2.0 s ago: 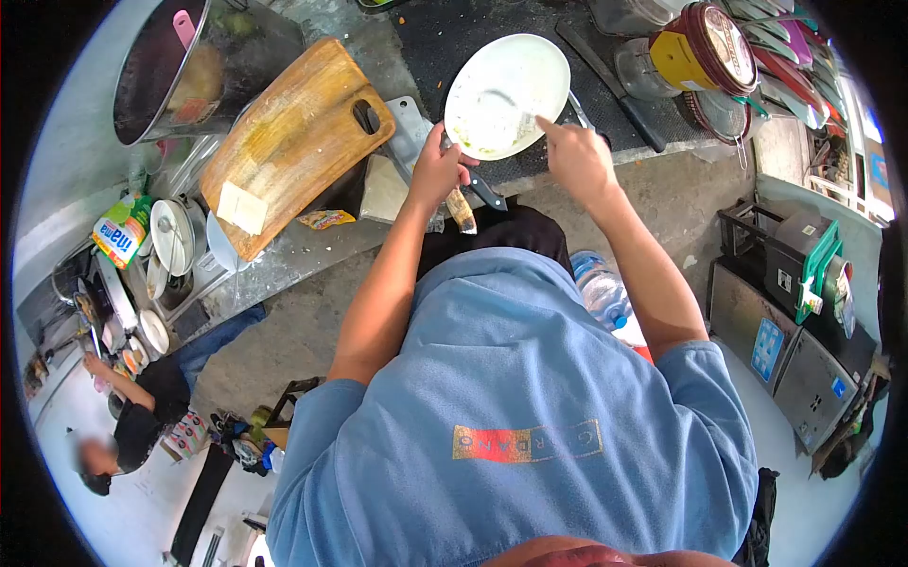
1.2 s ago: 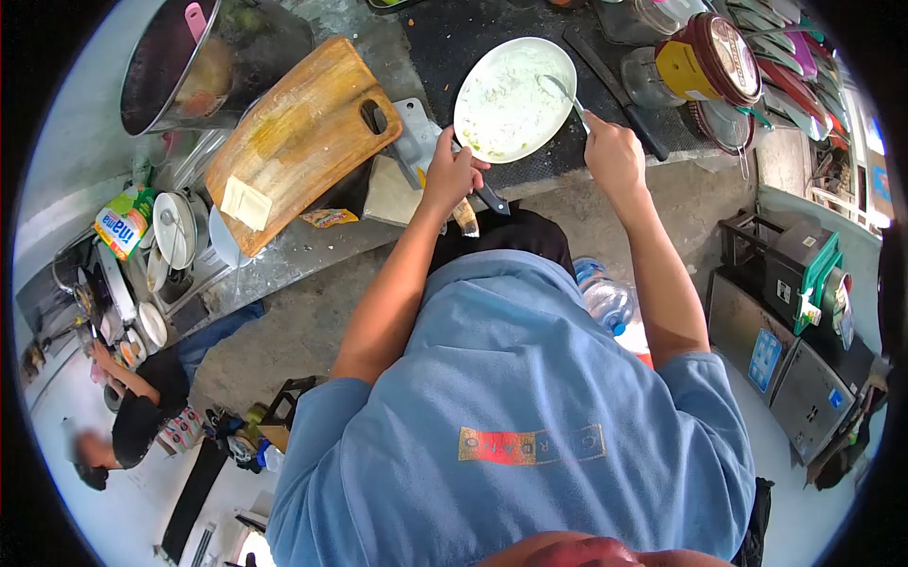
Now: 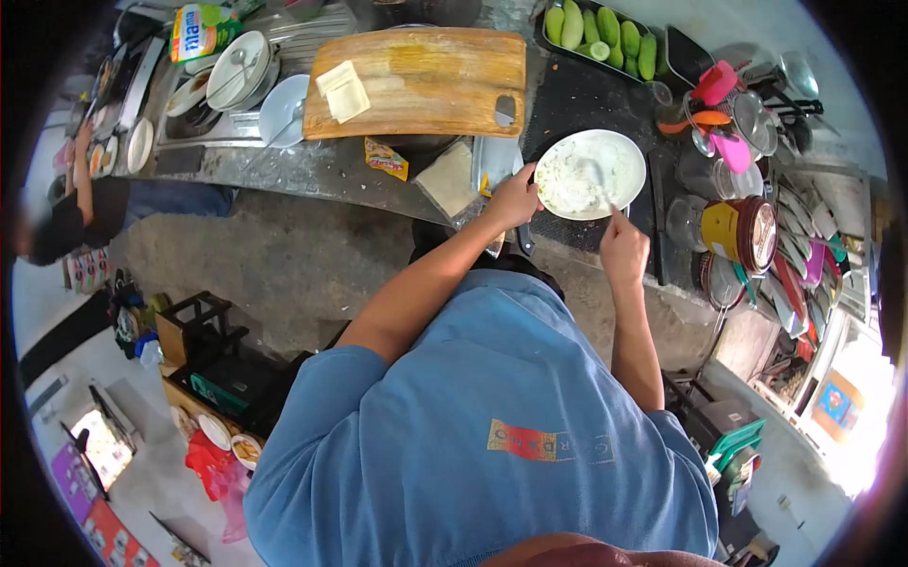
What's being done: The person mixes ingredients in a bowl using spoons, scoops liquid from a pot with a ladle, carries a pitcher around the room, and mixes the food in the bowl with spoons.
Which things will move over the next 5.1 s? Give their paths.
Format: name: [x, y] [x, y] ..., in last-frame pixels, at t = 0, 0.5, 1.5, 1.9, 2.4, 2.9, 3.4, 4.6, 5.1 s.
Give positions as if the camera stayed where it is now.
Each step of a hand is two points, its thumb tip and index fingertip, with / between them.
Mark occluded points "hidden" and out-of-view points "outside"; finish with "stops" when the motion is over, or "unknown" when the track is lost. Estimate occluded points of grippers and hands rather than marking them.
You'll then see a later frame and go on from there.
metal spoon: [279, 132] [279, 132] [247, 137] [236, 130] [231, 124] [229, 127] [205, 128] [598, 204] [586, 189]
left hand: [538, 187]/[540, 169] [320, 165]/[311, 186] [243, 157]/[250, 166] [232, 156]/[240, 164] [231, 149]/[242, 158] [229, 151]/[241, 161] [208, 160]/[220, 154] [564, 206]/[551, 209] [558, 192]/[546, 197]
right hand: [614, 223]/[612, 207] [616, 225]/[614, 210] [604, 221]/[608, 214] [607, 223]/[610, 215] [603, 224]/[608, 219] [602, 225]/[607, 216] [611, 235]/[619, 226] stops

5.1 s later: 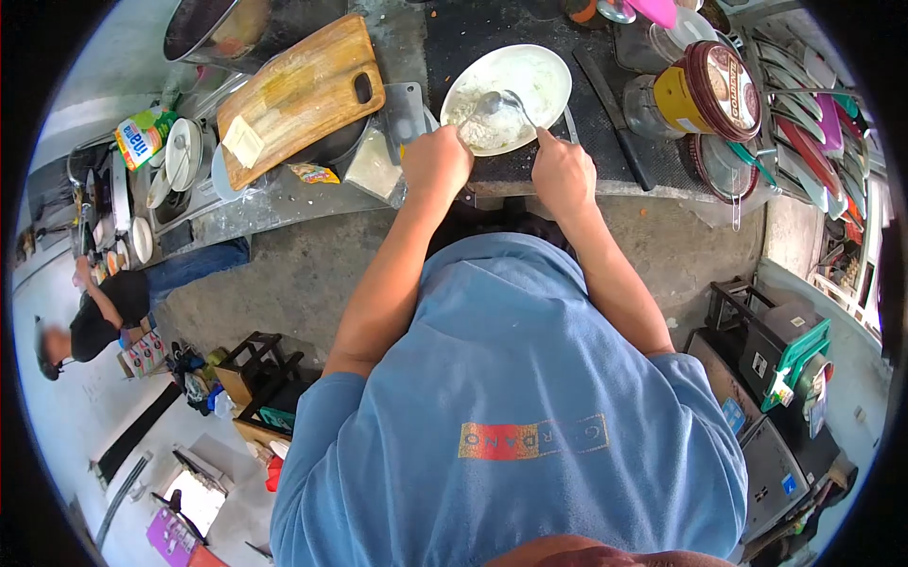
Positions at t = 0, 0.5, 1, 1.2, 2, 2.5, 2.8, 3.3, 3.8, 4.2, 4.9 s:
metal fork: [529, 120] [561, 93] [526, 108] [516, 131] [552, 119] [563, 100] [538, 112] [531, 113] [530, 117] [570, 83] [525, 122]
metal spoon: [470, 119] [440, 127] [449, 122] [446, 123] [459, 112] [457, 114] [458, 111] [462, 120] [479, 122] [433, 97] [459, 124]
left hand: [457, 135]/[452, 144] [422, 146]/[418, 153] [434, 140]/[430, 142] [426, 141]/[425, 142] [444, 125]/[435, 123] [443, 123]/[438, 124] [442, 128]/[438, 133] [448, 135]/[446, 145] [459, 147]/[456, 152] [421, 127]/[419, 129] [445, 139]/[440, 148]
right hand: [547, 149]/[544, 139] [582, 123]/[576, 116] [558, 125]/[546, 115] [551, 152]/[537, 140] [577, 117]/[573, 116] [587, 101]/[579, 98] [568, 121]/[556, 115] [557, 141]/[550, 133] [549, 144]/[546, 141] [590, 111]/[587, 102] [549, 138]/[538, 128]

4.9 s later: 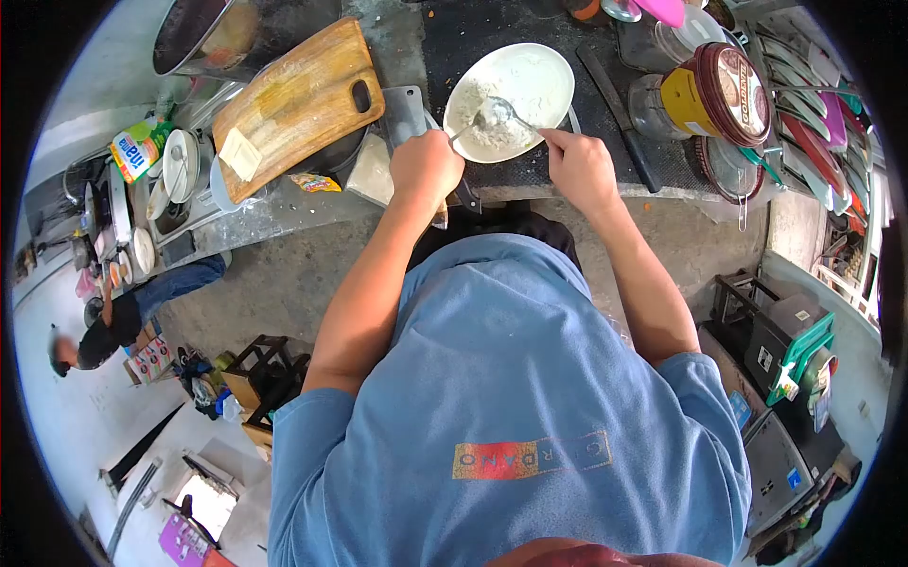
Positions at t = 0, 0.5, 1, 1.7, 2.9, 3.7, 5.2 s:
left hand: [448, 146]/[443, 155] [446, 144]/[443, 153] [450, 148]/[447, 156] [447, 166]/[450, 143] [440, 158]/[448, 136] [440, 150]/[436, 152] [438, 144]/[440, 144]
right hand: [555, 144]/[544, 133] [541, 156]/[534, 142] [544, 154]/[537, 141] [550, 147]/[541, 135] [553, 144]/[546, 135] [568, 136]/[567, 127] [547, 134]/[545, 130]

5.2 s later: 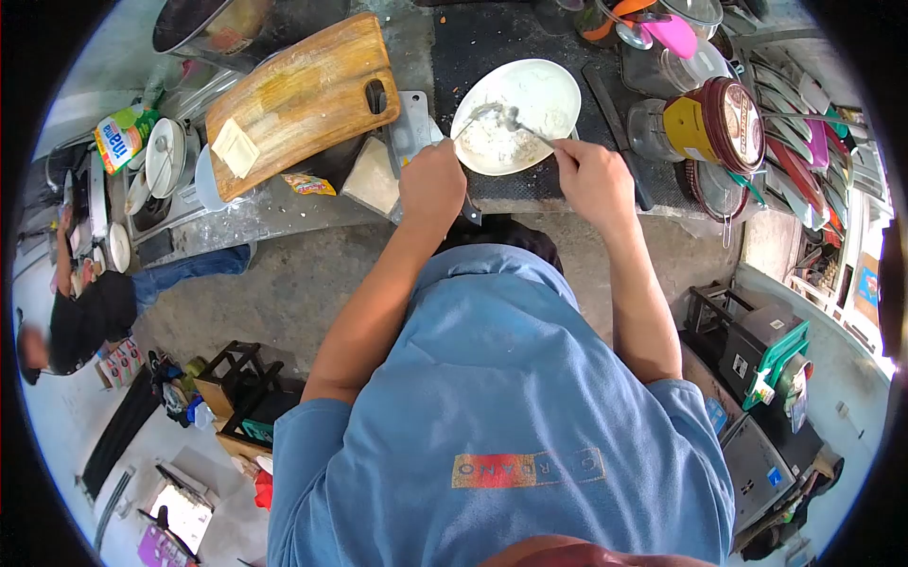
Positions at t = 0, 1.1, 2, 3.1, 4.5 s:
metal fork: [538, 136] [563, 98] [539, 136] [539, 146] [551, 161]
metal spoon: [465, 128] [463, 129] [467, 143] [462, 142] [455, 157]
left hand: [449, 153]/[449, 154] [442, 158]/[440, 159] [469, 145]/[463, 150] [462, 150]/[444, 156] [445, 208]/[442, 186]
right hand: [562, 152]/[558, 147] [592, 125]/[580, 114] [568, 162]/[558, 148] [561, 158]/[580, 149] outside

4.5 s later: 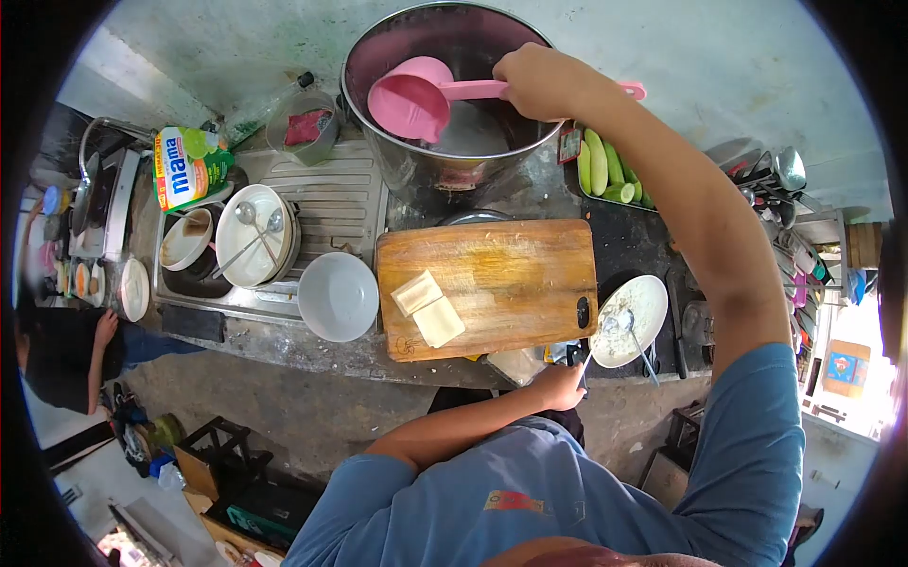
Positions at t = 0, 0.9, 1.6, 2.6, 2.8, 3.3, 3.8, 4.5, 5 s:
metal spoon: [592, 352] [596, 348] [613, 354] [610, 355] [609, 354] [608, 355] [599, 348] [594, 346] [597, 340]
pink plastic ladle: [457, 92] [730, 293] [665, 342] [674, 338] [676, 338] [694, 332] [678, 167] [459, 119] [522, 130]
left hand: [582, 392]/[575, 371] [588, 366]/[581, 362] [607, 372]/[598, 364] [605, 373]/[594, 365] [604, 374]/[593, 364] [601, 372]/[593, 365] [592, 366]/[582, 363] [592, 365]/[579, 365] [585, 352]/[578, 352]
right hand: [514, 91]/[510, 86] [766, 382]/[764, 363] [680, 403]/[684, 393] [685, 399]/[688, 389] [687, 398]/[690, 389] [702, 396]/[697, 389] [754, 276]/[739, 256] [484, 100]/[486, 100] [671, 359]/[688, 351]

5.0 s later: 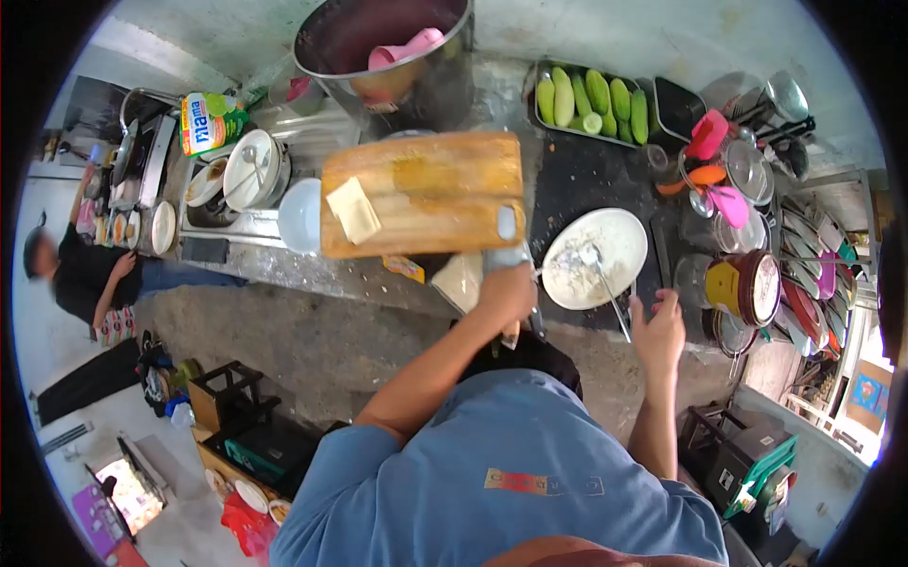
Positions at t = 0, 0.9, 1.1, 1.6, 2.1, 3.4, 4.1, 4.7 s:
metal fork: [610, 295] [632, 268] [625, 282] [614, 281] [613, 285] [626, 285] [620, 287] [623, 279]
metal spoon: [545, 268] [550, 293] [554, 295] [556, 288] [563, 286] [580, 279] [578, 274] [571, 273]
left hand: [529, 280]/[524, 280] [534, 302]/[524, 303] [542, 301]/[532, 303] [542, 295]/[533, 297] [549, 295]/[542, 295] [576, 295]/[566, 300] [573, 293]/[566, 297] [563, 290]/[558, 291]
right hand: [636, 300]/[660, 295] [646, 298]/[642, 282] [645, 304]/[639, 294] [636, 311]/[631, 292] [635, 314]/[629, 297] [643, 318]/[642, 302] [635, 314]/[632, 301] [636, 308]/[634, 292]

